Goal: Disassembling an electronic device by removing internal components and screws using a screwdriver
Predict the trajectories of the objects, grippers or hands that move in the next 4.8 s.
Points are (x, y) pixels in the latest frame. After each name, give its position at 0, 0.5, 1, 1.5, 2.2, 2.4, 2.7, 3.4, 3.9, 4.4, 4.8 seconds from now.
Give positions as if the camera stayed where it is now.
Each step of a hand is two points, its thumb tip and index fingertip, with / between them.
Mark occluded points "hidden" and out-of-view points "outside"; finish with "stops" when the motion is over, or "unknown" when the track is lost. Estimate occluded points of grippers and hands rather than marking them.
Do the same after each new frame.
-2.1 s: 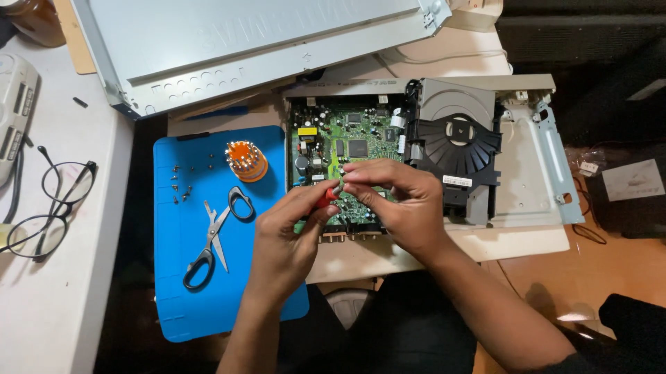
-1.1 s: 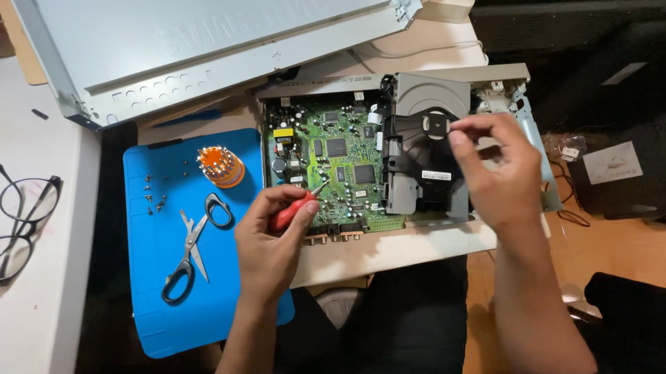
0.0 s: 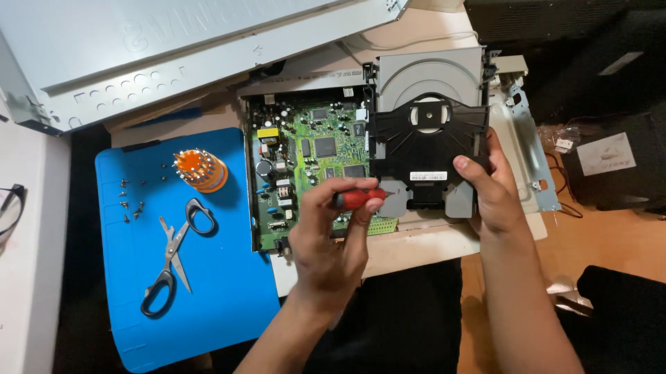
red-handled screwdriver: (359, 197) (402, 190) (402, 189) (403, 187) (402, 189) (401, 189) (401, 190) (385, 185) (397, 188) (408, 191) (397, 182)
left hand: (376, 203)/(354, 184) (399, 191)/(404, 172) (398, 196)/(424, 175) (417, 193)/(433, 174) (418, 197)/(427, 177) (410, 202)/(419, 174) (415, 197)/(426, 184) (384, 192)/(379, 170) (395, 192)/(408, 174) (408, 196)/(442, 184) (413, 191)/(426, 170)

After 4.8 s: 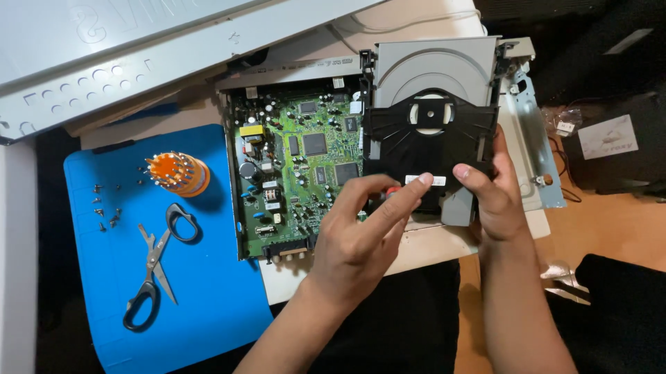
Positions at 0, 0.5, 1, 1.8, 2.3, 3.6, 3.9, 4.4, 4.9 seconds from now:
red-handled screwdriver: (391, 191) (392, 196) (311, 204) (195, 232) (210, 243) stops
thin black precision screwdriver: (112, 148) (112, 148) (112, 148) (112, 148) (110, 149) (370, 321) (371, 323) (356, 200) (406, 193)
left hand: (409, 198)/(424, 178) (398, 199)/(422, 186) (322, 206)/(292, 176) (211, 229)/(192, 228) (98, 201)/(110, 168) (358, 337)/(370, 320) (359, 335)/(374, 318) (352, 212)/(356, 198) (397, 204)/(399, 196)
right hand: (459, 168)/(468, 120) (459, 169)/(468, 121) (459, 169)/(467, 120) (456, 152)/(454, 132) (456, 152)/(453, 131) (456, 155)/(456, 140) (456, 156)/(458, 135) (459, 159)/(463, 127) (462, 161)/(466, 126)

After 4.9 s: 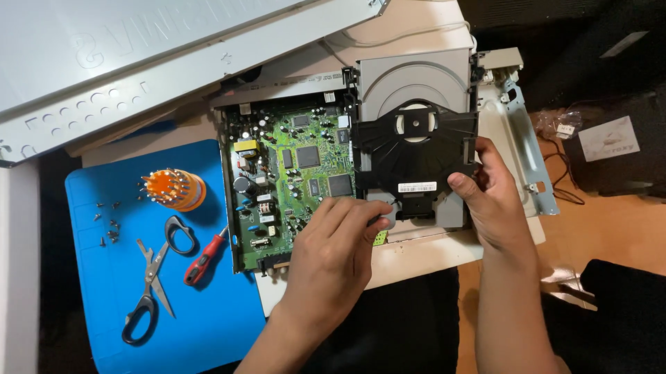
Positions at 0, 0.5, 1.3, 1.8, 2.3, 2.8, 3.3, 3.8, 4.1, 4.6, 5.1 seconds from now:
red-handled screwdriver: (206, 258) (206, 258) (206, 258) (206, 258) (206, 258) (210, 246) (146, 200) (160, 214) stops
thin black precision screwdriver: (393, 207) (275, 215) (84, 229) (137, 201) (139, 205) stops
light grey metal case cover: (166, 54) (166, 54) (166, 54) (166, 54) (166, 54) (166, 54) (166, 54) (166, 54) (166, 54) (130, 5) (168, 38)
left hand: (384, 219)/(387, 211) (400, 208)/(397, 205) (81, 221)/(66, 190) (141, 190)/(122, 170) (123, 236)/(115, 209) (207, 258)/(207, 245) (152, 202)/(142, 193) (136, 215)/(122, 187) outside outside/(10, 116) (4, 152)/(17, 159)
right hand: (452, 173)/(456, 136) (452, 176)/(459, 142) (440, 166)/(465, 132) (428, 171)/(429, 141) (353, 194)/(347, 187) (352, 197)/(344, 196) (346, 203)/(338, 202) (345, 173)/(331, 175) (358, 155)/(345, 158) (356, 160)/(343, 161) (450, 95)/(488, 43)

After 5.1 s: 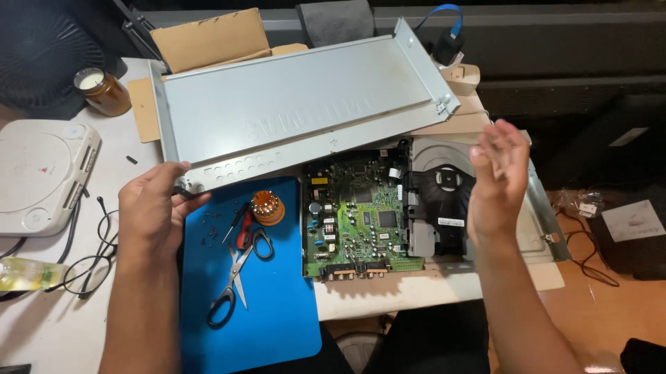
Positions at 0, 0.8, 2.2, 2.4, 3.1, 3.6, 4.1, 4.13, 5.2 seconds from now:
light grey metal case cover: (302, 107) (470, 164) (441, 168) stops
open cardboard box: (208, 52) (208, 52) (208, 52) (208, 52) (208, 97) (221, 88) (226, 91) (227, 90) (228, 96)
left hand: (187, 163)/(188, 169) (331, 201)/(304, 230) (230, 148)/(223, 139) (182, 120)/(179, 150) (206, 129)/(208, 156) (226, 136)/(224, 142) (219, 139)/(217, 144) (219, 138)/(217, 145) (224, 136)/(212, 135)
right hand: (474, 151)/(498, 123) (602, 197)/(630, 162) (345, 111)/(335, 109) (301, 75)/(301, 61) (283, 90)/(281, 64) (298, 92)/(293, 52) (295, 93)/(297, 54) (294, 94)/(297, 54) (240, 98)/(216, 90)

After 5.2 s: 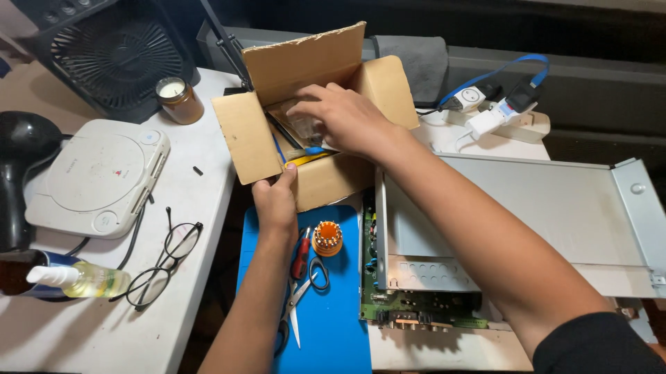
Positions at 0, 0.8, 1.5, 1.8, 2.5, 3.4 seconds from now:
thin black precision screwdriver: hidden hidden hidden hidden (286, 118) (317, 119)
right hand: (320, 126)/(298, 116) (327, 114)/(327, 114) (297, 117)/(302, 125) (301, 115)/(302, 119) (275, 93)/(280, 89) (313, 87)/(306, 74)

